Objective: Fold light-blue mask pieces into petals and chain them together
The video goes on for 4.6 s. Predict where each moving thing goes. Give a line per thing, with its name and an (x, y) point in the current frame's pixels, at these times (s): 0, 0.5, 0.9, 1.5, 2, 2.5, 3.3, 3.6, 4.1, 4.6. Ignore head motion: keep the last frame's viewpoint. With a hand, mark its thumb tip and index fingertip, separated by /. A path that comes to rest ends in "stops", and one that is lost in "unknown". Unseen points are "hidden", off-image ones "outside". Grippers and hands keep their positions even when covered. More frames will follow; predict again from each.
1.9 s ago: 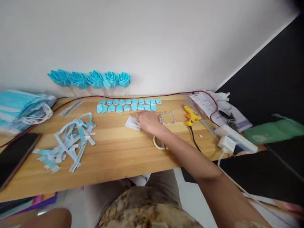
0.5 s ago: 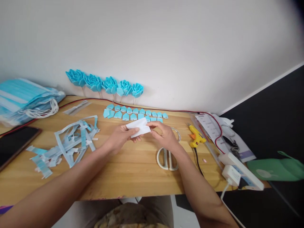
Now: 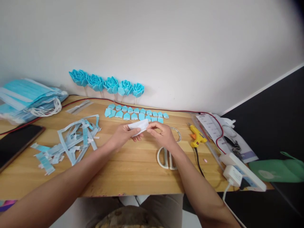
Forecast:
light-blue and white mask piece: (139, 127) (139, 127) (140, 127) (141, 125) (143, 122) (143, 122) (143, 123) (142, 122) (141, 124) (143, 125)
left hand: (143, 129)/(142, 134) (144, 131)/(145, 127) (143, 130)/(143, 127) (142, 128)/(140, 134) (144, 131)/(141, 133) (141, 127)/(135, 134) (136, 123)/(134, 128) (141, 127)/(139, 134) (140, 126)/(136, 134) (141, 128)/(136, 136)
right hand: (148, 130)/(147, 130) (149, 130)/(149, 132) (147, 130)/(146, 125) (147, 128)/(147, 119) (151, 125)/(150, 117) (148, 128)/(147, 119) (145, 130)/(143, 124) (144, 130)/(143, 125) (149, 126)/(147, 117) (143, 133)/(143, 119)

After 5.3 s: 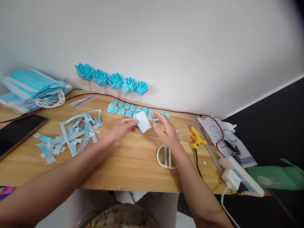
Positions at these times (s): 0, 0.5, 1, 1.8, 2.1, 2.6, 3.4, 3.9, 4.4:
light-blue and white mask piece: (143, 122) (143, 122) (142, 122) (143, 122) (144, 121) (145, 124) (145, 131) (143, 132) (142, 131)
left hand: (141, 121)/(139, 125) (143, 123)/(141, 127) (143, 124)/(142, 127) (144, 126)/(139, 131) (145, 127)/(142, 131) (143, 124)/(140, 127) (145, 129)/(143, 133) (144, 126)/(139, 133) (145, 125)/(140, 132)
right hand: (154, 126)/(151, 111) (145, 131)/(141, 132) (144, 131)/(142, 131) (147, 126)/(148, 122) (148, 126)/(148, 115) (145, 128)/(144, 115) (145, 127)/(147, 125) (150, 129)/(145, 129) (149, 129)/(144, 130)

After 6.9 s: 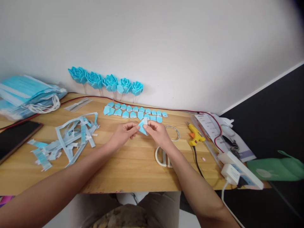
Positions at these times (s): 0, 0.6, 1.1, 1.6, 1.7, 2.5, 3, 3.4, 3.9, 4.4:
left hand: (142, 127)/(138, 133) (142, 127)/(136, 133) (136, 122)/(136, 128) (142, 125)/(137, 132) (143, 127)/(137, 133) (143, 129)/(136, 135) (143, 131)/(136, 135) (143, 131)/(135, 136) (139, 122)/(136, 130) (143, 129)/(139, 133)
right hand: (144, 125)/(148, 132) (149, 121)/(147, 130) (145, 125)/(148, 132) stops

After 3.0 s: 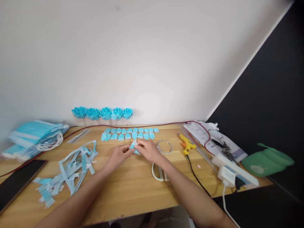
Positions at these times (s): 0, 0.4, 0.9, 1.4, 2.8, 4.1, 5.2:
left hand: (135, 149)/(130, 154) (135, 149)/(130, 155) (130, 142)/(130, 149) (135, 147)/(132, 152) (134, 146)/(131, 152) (134, 146)/(131, 152) (135, 150)/(132, 155)
right hand: (135, 146)/(140, 150) (136, 146)/(140, 150) (137, 144)/(141, 148) (135, 145)/(139, 149) (136, 150)/(134, 151) (136, 148)/(135, 149) (136, 148)/(134, 146)

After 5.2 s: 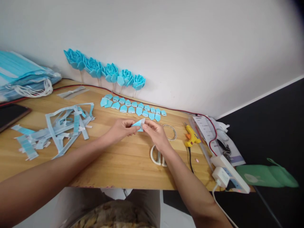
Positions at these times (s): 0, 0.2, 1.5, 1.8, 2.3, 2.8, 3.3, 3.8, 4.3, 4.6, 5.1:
right hand: (142, 126)/(139, 123) (140, 129)/(140, 126) (147, 127)/(137, 124) (147, 127)/(137, 124) (148, 123)/(142, 114) (145, 125)/(141, 118) (143, 127)/(140, 118) (146, 123)/(144, 123) (142, 128)/(143, 129) stops

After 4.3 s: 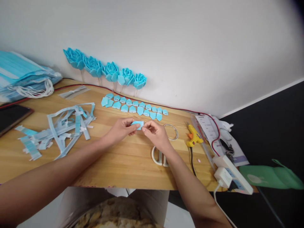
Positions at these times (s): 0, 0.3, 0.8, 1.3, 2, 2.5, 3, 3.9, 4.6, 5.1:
light-blue and white mask piece: (138, 125) (137, 125) (139, 127) (139, 126) (138, 125) (139, 128) (138, 127) (149, 157) (139, 130) (138, 131)
left hand: (142, 125)/(135, 130) (141, 125)/(136, 130) (141, 126)/(136, 132) (142, 128)/(138, 131) (141, 126)/(135, 130) (142, 129)/(136, 133) (141, 129)/(136, 132) (149, 156)/(148, 158) (144, 130)/(139, 134) (143, 131)/(139, 134)
right hand: (143, 128)/(144, 130) (143, 128)/(144, 130) (143, 128)/(145, 130) (143, 128)/(145, 131) (175, 129)/(171, 127) (167, 137)/(164, 136) (169, 134)/(167, 136) (163, 137)/(160, 137) (148, 131)/(141, 128) (147, 133)/(141, 130)

